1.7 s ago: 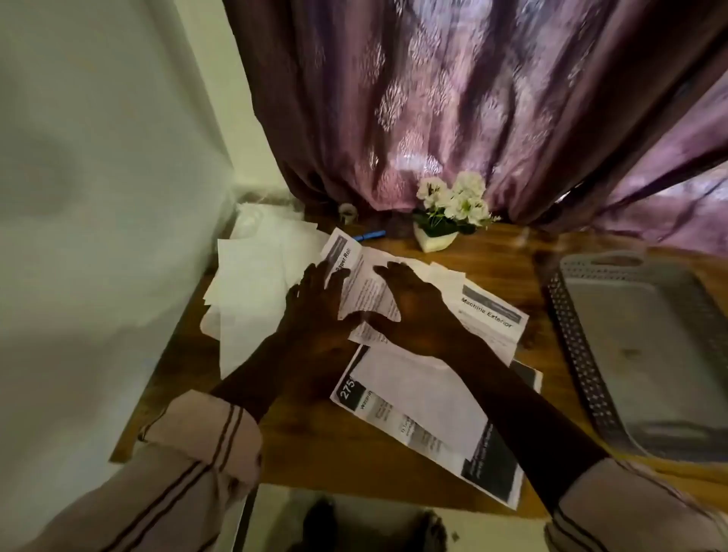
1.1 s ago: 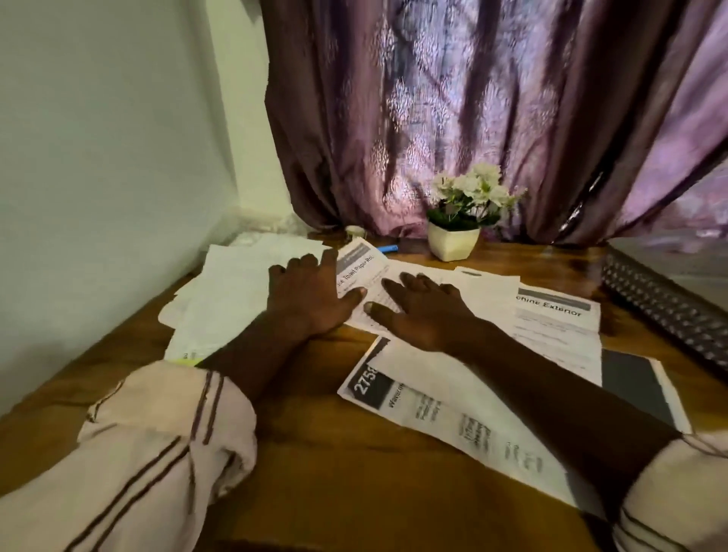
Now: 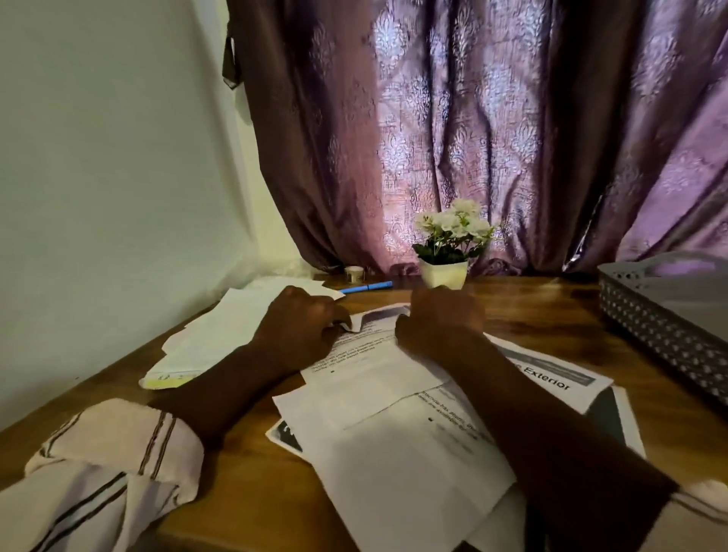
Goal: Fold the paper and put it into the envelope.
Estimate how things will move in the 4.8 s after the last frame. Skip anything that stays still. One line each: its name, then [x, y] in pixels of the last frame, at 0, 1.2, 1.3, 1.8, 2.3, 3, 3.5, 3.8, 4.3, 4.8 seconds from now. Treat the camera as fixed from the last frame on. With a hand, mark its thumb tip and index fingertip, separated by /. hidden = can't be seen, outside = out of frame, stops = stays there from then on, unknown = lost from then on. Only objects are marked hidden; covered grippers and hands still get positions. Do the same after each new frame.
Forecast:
printed sheet headed 'Toilet Paper Roll': [373, 362] [364, 373] [364, 372] [380, 323] [381, 317] [378, 311] [384, 299] [386, 297] [378, 317] [377, 337]
left hand: [339, 329]/[347, 326] [356, 343]/[339, 329] [356, 341]/[341, 322] [361, 284]/[357, 279] [385, 297]/[389, 280] [351, 284]/[351, 278] [363, 270]/[352, 266] [384, 307]/[374, 278] [382, 293]/[371, 294] [389, 341]/[380, 309]
right hand: [404, 314]/[414, 301] [381, 321]/[398, 280] [392, 310]/[407, 281] [458, 253]/[443, 277] [404, 297]/[402, 293] [433, 282]/[432, 285] [447, 251]/[421, 277] [417, 296]/[426, 262] [397, 317]/[404, 278] [417, 297]/[419, 280]

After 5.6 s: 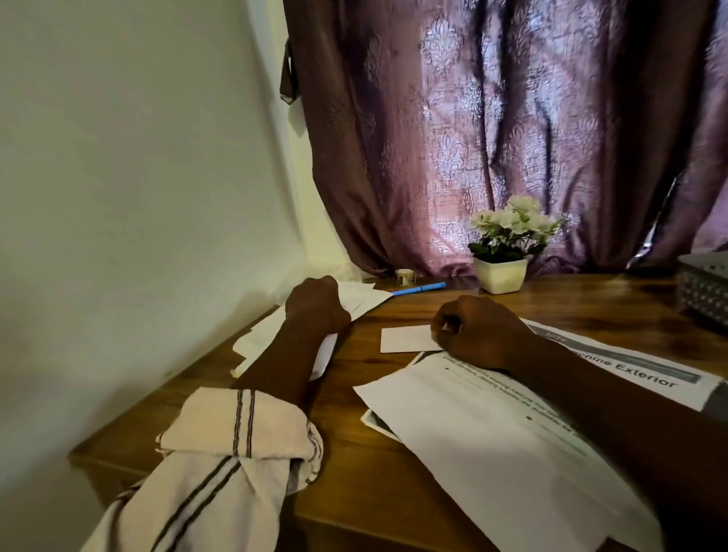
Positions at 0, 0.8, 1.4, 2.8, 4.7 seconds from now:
printed sheet headed 'Toilet Paper Roll': [427, 338] [459, 334] [459, 334] [459, 334] [445, 321]
white envelope with yellow flap strip: [318, 330] [464, 252] [517, 320] [491, 300] [518, 269]
left hand: [346, 313]/[325, 292] [438, 256]/[410, 234] [455, 314]/[457, 296] [444, 312]/[426, 298] [481, 315]/[475, 265]
right hand: [435, 332]/[435, 333] [534, 259]/[545, 237] [504, 268]/[514, 253] [439, 309]/[430, 281] [524, 239]/[510, 247]

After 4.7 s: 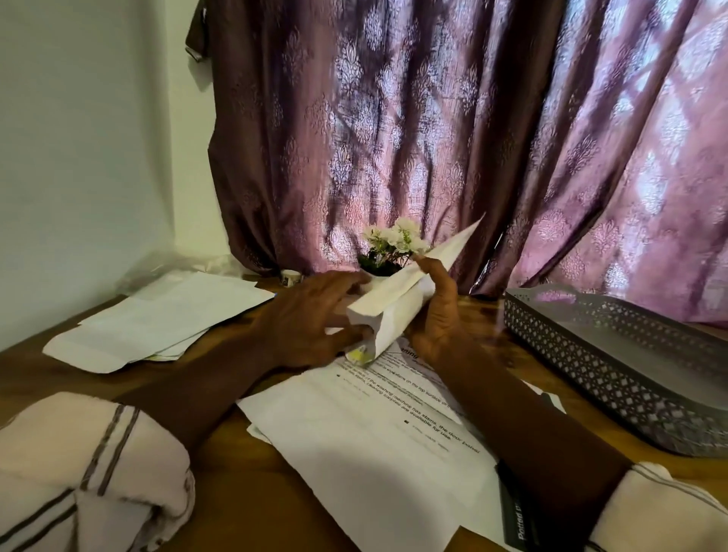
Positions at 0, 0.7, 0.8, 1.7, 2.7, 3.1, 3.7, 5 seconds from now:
printed sheet headed 'Toilet Paper Roll': [336, 329] [310, 287] [314, 304] [332, 338] [376, 323] [359, 317] hidden hidden
white envelope with yellow flap strip: [412, 287] [456, 297] [454, 291] [434, 285] [486, 287] [436, 286] [404, 299] [415, 299]
left hand: [369, 325]/[368, 277] [311, 262]/[311, 281] [332, 280]/[328, 298] [356, 293]/[356, 303] [339, 347]/[356, 313] [360, 329]/[359, 303] [365, 312]/[359, 298] [372, 307]/[371, 291]
right hand: [413, 259]/[398, 264] [489, 270]/[462, 276] [487, 268]/[458, 273] [432, 277]/[412, 273] [478, 275]/[467, 275] [426, 281]/[408, 277] [399, 288]/[380, 285] [424, 291]/[401, 283]

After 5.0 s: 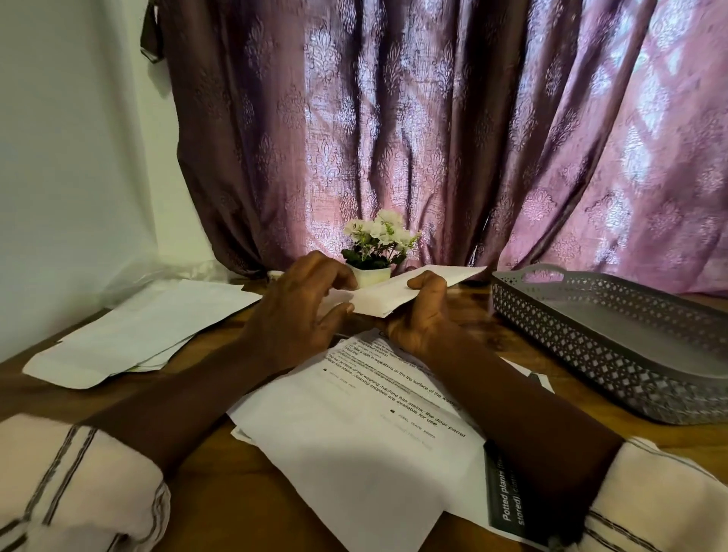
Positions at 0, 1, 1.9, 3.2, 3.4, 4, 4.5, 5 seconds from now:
white envelope with yellow flap strip: [396, 290] [331, 326] [351, 331] [337, 332] stops
small roll of stamp stickers: [275, 275] [275, 275] [275, 275] [329, 298] [328, 300] [308, 281] [304, 287] [300, 293]
small square stamp: hidden hidden hidden hidden hidden [367, 305] [361, 299] [392, 288]
left hand: [352, 302]/[350, 286] [265, 303]/[267, 299] [340, 323]/[321, 335] [334, 313]/[325, 314] [336, 313]/[328, 311] [318, 294]/[298, 288] [333, 295]/[325, 277] [355, 317]/[351, 317]
right hand: [405, 281]/[383, 275] [382, 300]/[395, 277] [341, 325]/[368, 319] [330, 306]/[330, 286] [342, 295]/[328, 286] [371, 301]/[359, 299] [370, 310]/[372, 290] [399, 295]/[396, 289]

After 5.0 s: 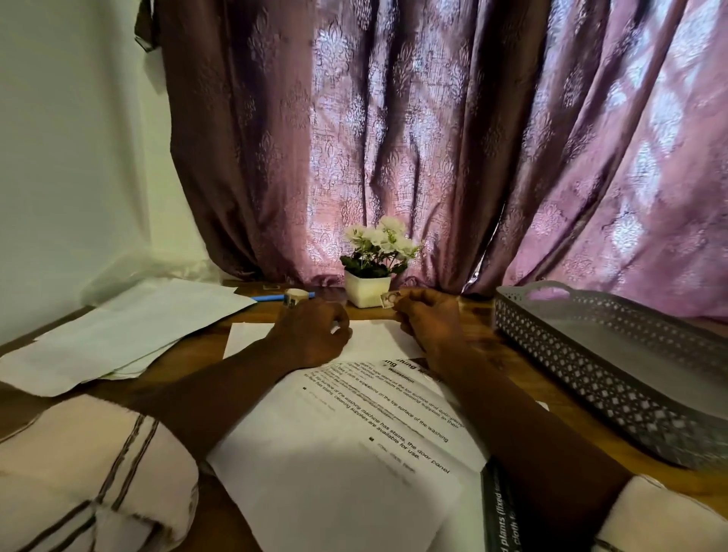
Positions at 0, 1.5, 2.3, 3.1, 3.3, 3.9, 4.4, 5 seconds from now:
small square stamp: [390, 299] [392, 322] [393, 327] stops
left hand: [350, 328]/[346, 327] [372, 341]/[350, 330] stops
right hand: [398, 307]/[395, 301] [392, 324]/[401, 328] [387, 329]/[403, 330] [397, 332]/[383, 326] [396, 331]/[383, 327] [403, 335]/[388, 326] [403, 336]/[399, 334] [410, 345]/[387, 330]

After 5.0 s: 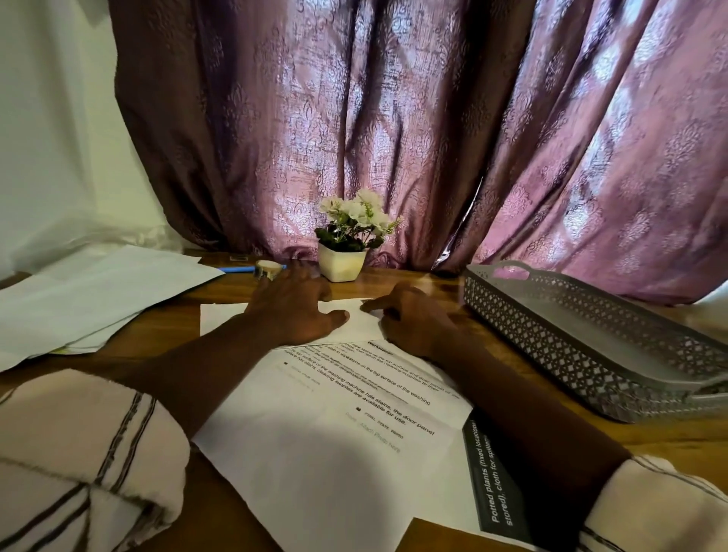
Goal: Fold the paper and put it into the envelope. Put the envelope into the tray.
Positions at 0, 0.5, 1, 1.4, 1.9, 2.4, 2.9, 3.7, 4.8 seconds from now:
white envelope with yellow flap strip: [316, 322] [314, 319] [351, 274] [514, 222] [593, 295] [580, 338] stops
small square stamp: [369, 304] [386, 289] [423, 258] [659, 220] hidden hidden hidden hidden hidden
printed sheet headed 'Washing Machine Exterior': [341, 410] [341, 410] [341, 410] [341, 410] [341, 410] [341, 410] [352, 412] [345, 375] [332, 327]
left hand: [349, 316]/[330, 301] [319, 292]/[354, 268] [434, 363]/[417, 337] [438, 363]/[423, 340] [433, 370]/[425, 338] [432, 368]/[427, 337] [404, 317]/[381, 314] [339, 324]/[327, 284] [317, 245]/[314, 251]
right hand: [386, 318]/[363, 304] [379, 290]/[386, 267] [423, 257]/[430, 251] [654, 220]/[657, 216] outside/[717, 278] [650, 353]/[656, 338] [386, 347]/[388, 334] [386, 323]/[385, 303] [382, 302]/[388, 285]

